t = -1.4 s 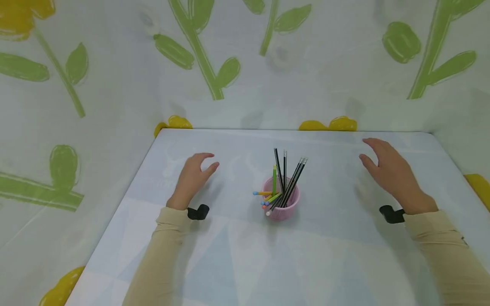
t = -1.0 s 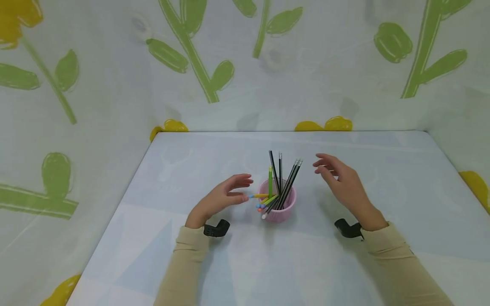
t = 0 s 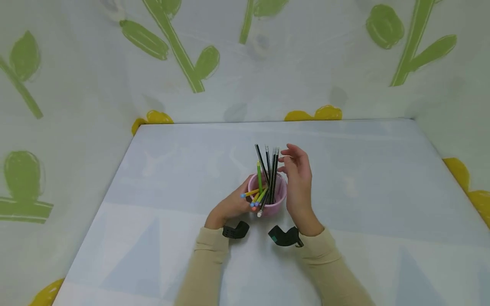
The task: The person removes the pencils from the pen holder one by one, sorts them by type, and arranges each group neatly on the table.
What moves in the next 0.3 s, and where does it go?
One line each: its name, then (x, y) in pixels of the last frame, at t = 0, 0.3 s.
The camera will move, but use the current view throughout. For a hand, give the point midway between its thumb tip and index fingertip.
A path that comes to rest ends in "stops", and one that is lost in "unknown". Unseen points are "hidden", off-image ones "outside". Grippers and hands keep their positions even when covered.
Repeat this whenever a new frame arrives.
right hand: (286, 150) (276, 156)

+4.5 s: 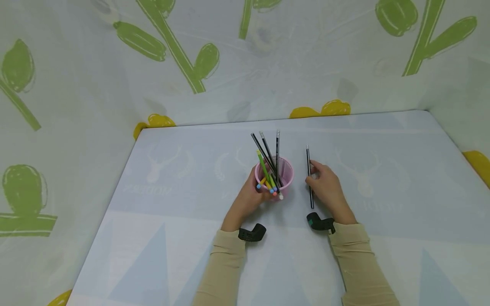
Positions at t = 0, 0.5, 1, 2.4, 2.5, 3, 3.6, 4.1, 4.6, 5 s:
right hand: (309, 169) (309, 169) (313, 163) (277, 172) stops

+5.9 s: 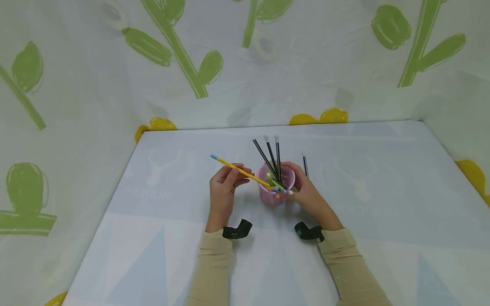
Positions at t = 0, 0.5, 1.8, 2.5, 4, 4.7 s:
yellow pencil with blue eraser: (241, 171) (225, 169) (231, 169) (227, 168) (224, 178) (224, 178)
left hand: (238, 168) (220, 162) (230, 171) (228, 177) (231, 171) (247, 172)

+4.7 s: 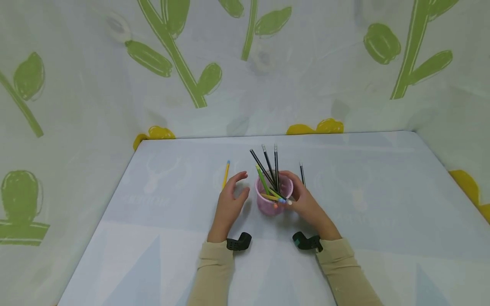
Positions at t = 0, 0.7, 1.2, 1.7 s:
left hand: (245, 180) (245, 182) (252, 187) (261, 193)

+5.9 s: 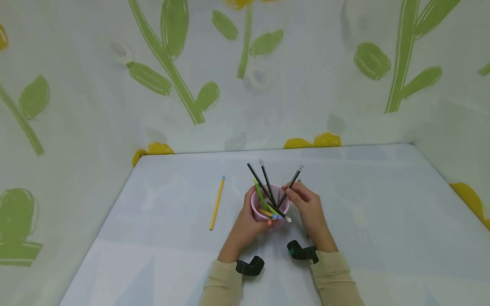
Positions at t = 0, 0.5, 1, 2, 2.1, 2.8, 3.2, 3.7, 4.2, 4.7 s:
black striped pencil: (289, 186) (291, 186) (290, 186) (314, 193) (312, 193) (304, 195) (302, 198) (299, 197) (296, 192) (296, 192)
right hand: (285, 190) (287, 188) (288, 187) (317, 181) (314, 182) (305, 187) (306, 189) (304, 190) (306, 186) (296, 182)

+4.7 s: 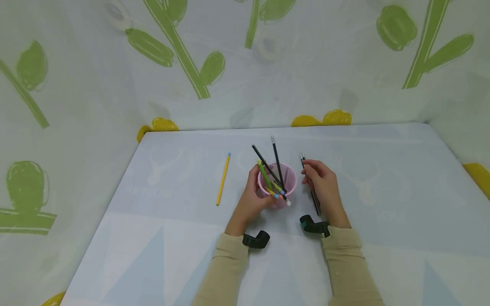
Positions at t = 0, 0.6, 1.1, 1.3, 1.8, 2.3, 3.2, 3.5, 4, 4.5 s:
yellow pencil with blue eraser: (272, 193) (261, 182) (258, 171) (254, 169) (245, 171) (228, 173) (206, 158) (201, 163) (210, 166) (216, 170)
left hand: (271, 179) (265, 173) (261, 174) (258, 175) (237, 168) (221, 166) (205, 162) (198, 167) (207, 172) (217, 178)
right hand: (304, 163) (281, 169) stops

